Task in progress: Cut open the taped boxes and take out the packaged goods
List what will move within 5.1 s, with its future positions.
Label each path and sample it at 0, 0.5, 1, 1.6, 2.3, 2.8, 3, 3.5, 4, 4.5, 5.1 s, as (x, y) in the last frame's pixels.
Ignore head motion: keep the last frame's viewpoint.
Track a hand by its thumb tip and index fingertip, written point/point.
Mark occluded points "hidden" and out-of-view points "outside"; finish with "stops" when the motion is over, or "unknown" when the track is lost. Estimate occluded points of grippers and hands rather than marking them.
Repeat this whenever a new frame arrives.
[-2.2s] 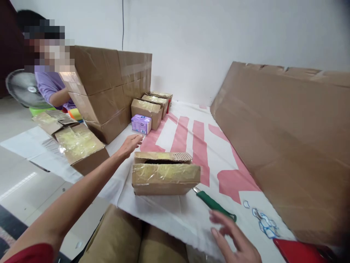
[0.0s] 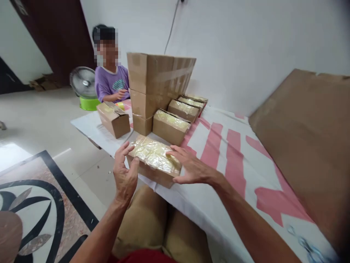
small cardboard box with yellow tape: (155, 161) (193, 185) (190, 183) (194, 184) (184, 179) (189, 183) (191, 184) (192, 185) (192, 184) (192, 184) (198, 185)
green utility knife: hidden hidden (248, 217) (262, 212) (199, 181) (201, 181) (203, 182) (242, 201) (248, 197) (218, 192) (250, 223)
left hand: (135, 156)/(133, 147) (169, 173)/(173, 166) (168, 173)/(172, 167) (195, 202)/(203, 199) (193, 199)/(200, 197) (193, 199)/(200, 198) (194, 198)/(200, 197) (193, 199)/(201, 198) (193, 199)/(201, 198) (191, 200)/(201, 197) (184, 198)/(194, 188)
right hand: (174, 179)/(166, 154) (218, 213)/(213, 192) (240, 208)/(233, 205) (268, 222)/(259, 212) (203, 182)/(200, 183) (206, 184)/(206, 185) (207, 185)/(206, 185) (245, 203)/(245, 208) (255, 198)/(244, 197) (225, 194)/(232, 204) (255, 228)/(254, 222)

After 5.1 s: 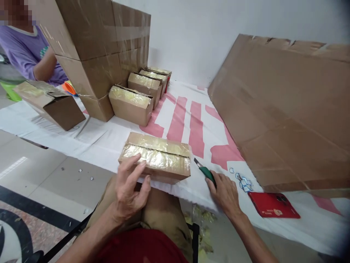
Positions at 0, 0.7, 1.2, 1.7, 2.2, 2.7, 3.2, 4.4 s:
small cardboard box with yellow tape: (156, 156) (156, 159) (156, 160) (155, 160) (156, 159) (152, 161) (151, 165) (151, 165)
green utility knife: (207, 173) (215, 182) stops
strip of clear tape: hidden hidden hidden (152, 168) (164, 170) (192, 184) (223, 202) (182, 227)
left hand: (144, 173)/(146, 161) (128, 164)/(124, 156) (131, 155)/(130, 150) (131, 157)/(130, 154) (130, 154)/(129, 152) (123, 147)/(120, 146) unknown
right hand: (209, 176)/(209, 172) (190, 174)/(192, 175) (175, 180)/(172, 181) (156, 168)/(153, 175) (164, 177)/(162, 183) (203, 184)/(203, 196) (240, 207)/(226, 210) (198, 234)/(186, 234)

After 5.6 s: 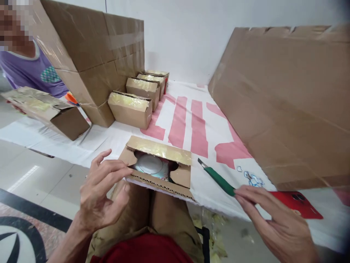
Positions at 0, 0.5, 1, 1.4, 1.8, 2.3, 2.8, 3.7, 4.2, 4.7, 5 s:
strip of tape with cardboard residue: hidden hidden hidden hidden hidden hidden hidden hidden hidden (163, 144) (204, 147)
left hand: (128, 179)/(135, 173) (120, 157)/(125, 155) (131, 149)/(135, 144) (132, 146)/(136, 148) (132, 146)/(136, 149) (133, 145)/(135, 150) (132, 144)/(134, 151) (132, 146)/(132, 154) (132, 146)/(132, 153) stops
right hand: (238, 198)/(232, 196) (158, 153)/(160, 153) (161, 148)/(160, 153) (160, 150)/(159, 156) (146, 151)/(148, 153) (148, 144)/(148, 151) (148, 143)/(148, 150) (152, 141)/(152, 147) (148, 138)/(157, 143) (165, 137)/(171, 148) (220, 137)/(229, 152)

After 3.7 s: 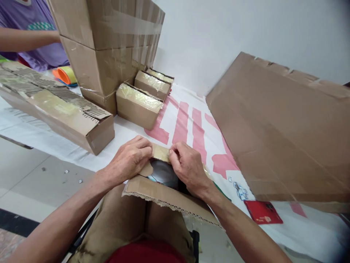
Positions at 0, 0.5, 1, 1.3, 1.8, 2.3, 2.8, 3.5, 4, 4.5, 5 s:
small cardboard box with yellow tape: (166, 180) (168, 176) (167, 176) (170, 173) (177, 175) (176, 178) (176, 178) (176, 178) (176, 178) (186, 183) (180, 177)
strip of tape with cardboard residue: hidden hidden (181, 154) (219, 161) (268, 181) outside outside outside outside hidden hidden
left hand: (151, 152)/(149, 161) (149, 152)/(148, 159) (149, 152)/(148, 159) (151, 152)/(150, 158) (159, 154)/(157, 159) outside outside outside/(221, 250) (152, 183)/(154, 164) (152, 191)/(160, 194) (154, 186)/(149, 162)
right hand: (173, 150)/(171, 156) (173, 147)/(178, 153) (185, 147)/(190, 159) (237, 155)/(244, 170) (297, 181)/(290, 192) outside outside outside (231, 247)/(219, 243) (220, 197)/(204, 194) (177, 182)/(163, 160)

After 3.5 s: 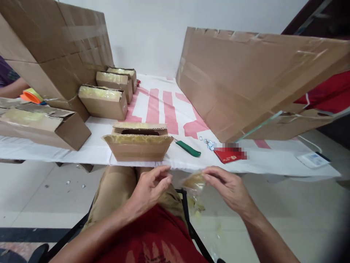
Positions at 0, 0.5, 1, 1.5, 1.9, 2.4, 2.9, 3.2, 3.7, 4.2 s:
small cardboard box with yellow tape: (139, 142) (139, 142) (142, 142) (143, 143) (148, 143) (152, 126) (163, 115) stops
strip of tape with cardboard residue: (194, 181) (203, 194) hidden hidden hidden hidden hidden hidden hidden hidden
wet wipes pack with white lid: (138, 145) (138, 145) (138, 145) (141, 143) (139, 137) (180, 104) (128, 135) (119, 126) (128, 100) (141, 56)
left hand: (169, 180)/(172, 172) (112, 145)/(106, 129) (115, 151)/(118, 149) (122, 151)/(110, 134) (133, 151)/(124, 142) (146, 131)/(137, 120) (96, 139)/(107, 138) (90, 123)/(99, 124) (104, 100)/(100, 94) (127, 55)/(122, 54)
right hand: (203, 175)/(200, 177) (202, 182)/(195, 183) (160, 137)/(153, 141) (146, 147)/(132, 135) (140, 140)/(131, 131) (180, 99)/(187, 80) (128, 130)/(123, 117) (126, 137)/(123, 102) (142, 115)/(154, 81) (149, 72)/(157, 47)

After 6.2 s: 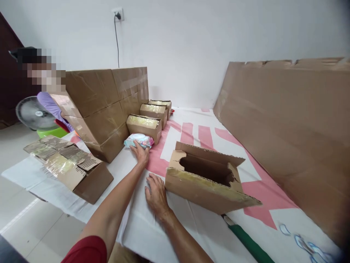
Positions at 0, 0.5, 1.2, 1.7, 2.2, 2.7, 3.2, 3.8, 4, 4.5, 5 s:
small cardboard box with yellow tape: (207, 179) (207, 179) (205, 184) (168, 190) (130, 145) (126, 146) stops
small cardboard box with exposed corrugated flap: (82, 176) (82, 176) (82, 176) (82, 176) (82, 176) (82, 176) (81, 173) (164, 217) (165, 213) (171, 213) (171, 213)
green utility knife: (249, 242) (249, 242) (249, 242) (249, 242) (249, 242) (249, 242) (249, 242) (249, 242) (249, 242) (252, 226) (179, 212)
left hand: (148, 148)/(134, 141) (149, 156)/(142, 151) (181, 173)/(178, 166) (139, 188)/(133, 174) (138, 159)/(127, 150) (100, 188)/(92, 177) (51, 210)/(31, 202) (131, 213)/(131, 197) (139, 209)/(139, 196) (144, 207)/(145, 191) (141, 210)/(145, 190)
right hand: (148, 188)/(144, 180) (146, 192)/(141, 185) (230, 206)/(234, 180) (191, 206)/(189, 189) (143, 152)/(147, 140) (134, 176)/(135, 163) (89, 193)/(98, 160) (206, 259)/(196, 195) (234, 236)/(232, 203) (263, 243)/(251, 235) (182, 220)/(181, 216)

